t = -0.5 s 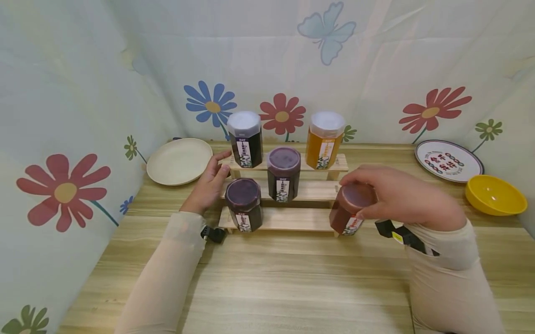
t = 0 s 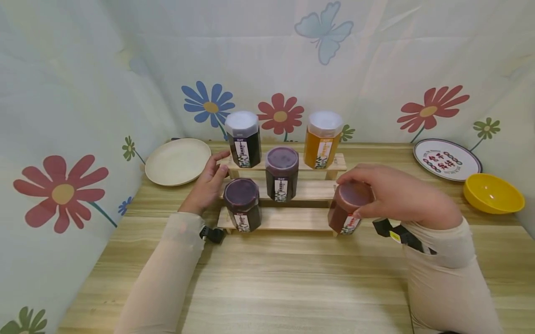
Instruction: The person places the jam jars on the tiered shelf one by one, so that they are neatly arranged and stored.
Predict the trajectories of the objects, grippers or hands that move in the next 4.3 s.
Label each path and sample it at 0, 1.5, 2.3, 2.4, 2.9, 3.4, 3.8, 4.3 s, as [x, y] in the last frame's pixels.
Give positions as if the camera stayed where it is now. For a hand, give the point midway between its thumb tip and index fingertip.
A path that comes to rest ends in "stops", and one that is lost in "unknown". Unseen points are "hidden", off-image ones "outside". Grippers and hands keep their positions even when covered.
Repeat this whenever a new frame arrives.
red jam jar: [349, 207] [329, 206] [323, 206] stops
right hand: [337, 200] [316, 199] [313, 199] stops

